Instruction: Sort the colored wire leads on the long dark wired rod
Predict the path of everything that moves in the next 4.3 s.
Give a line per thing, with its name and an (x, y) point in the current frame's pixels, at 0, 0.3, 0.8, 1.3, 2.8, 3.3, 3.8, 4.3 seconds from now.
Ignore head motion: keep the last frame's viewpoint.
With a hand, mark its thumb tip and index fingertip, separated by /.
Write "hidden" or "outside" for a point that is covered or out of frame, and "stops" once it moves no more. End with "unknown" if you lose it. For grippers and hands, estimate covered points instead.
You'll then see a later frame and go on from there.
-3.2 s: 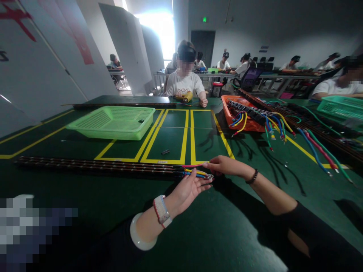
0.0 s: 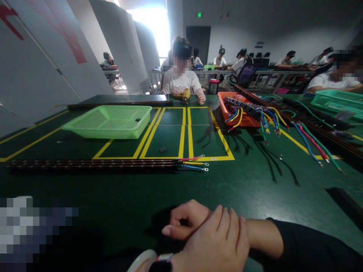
right hand: (186, 206)/(186, 207) (190, 169)/(191, 157) (193, 169)/(195, 165) (195, 166)/(197, 168) (201, 171)/(200, 172) (198, 166)/(205, 169) (197, 154)/(200, 159) (197, 154)/(202, 160)

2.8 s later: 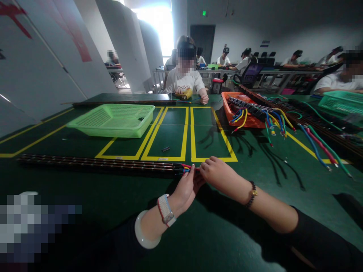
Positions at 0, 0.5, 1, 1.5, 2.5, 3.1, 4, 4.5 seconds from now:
left hand: (198, 165)/(200, 169) (197, 165)/(205, 168) (198, 166)/(204, 169) (198, 165)/(205, 170) (198, 167)/(205, 171) (197, 166)/(204, 169) (197, 165)/(205, 166) (213, 175)/(217, 191)
right hand: (203, 172)/(203, 173) (200, 167)/(208, 170) (200, 155)/(203, 160) (200, 154)/(205, 161) (201, 161)/(210, 167) (203, 163)/(212, 167) (203, 172)/(215, 180) (203, 168)/(214, 175)

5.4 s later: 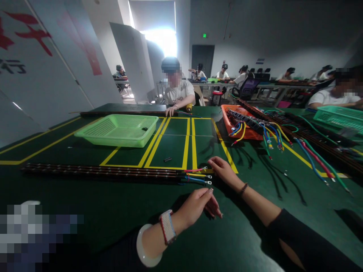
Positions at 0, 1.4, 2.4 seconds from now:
left hand: (215, 188)/(218, 204) (216, 189)/(219, 206) (226, 214)/(220, 228)
right hand: (208, 162)/(208, 164) (207, 165)/(206, 168) (176, 178)/(178, 171)

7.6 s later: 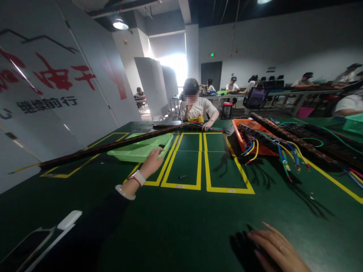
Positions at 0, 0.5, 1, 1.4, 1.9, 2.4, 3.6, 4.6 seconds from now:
long dark wired rod with white zip tie: (122, 143) (131, 140) (133, 139) (135, 139) (127, 135) (116, 160) (128, 193) (149, 201)
left hand: (164, 156)/(165, 151) (147, 141)/(144, 135) unknown
right hand: (258, 256)/(249, 237) (262, 237)/(256, 225) (258, 234)/(252, 224) (258, 232)/(252, 223) (257, 232)/(251, 224) (277, 235)/(270, 223) (208, 212)/(215, 213) (210, 213)/(214, 213)

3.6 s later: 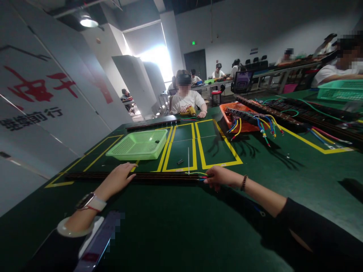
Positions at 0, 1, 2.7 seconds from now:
long dark wired rod with white zip tie: (132, 177) (149, 177) (140, 180)
left hand: (135, 175)/(137, 167) (220, 189)/(225, 185) (207, 178)/(213, 182)
right hand: (203, 183)/(210, 184) (205, 184)/(209, 185) (214, 184)/(215, 184)

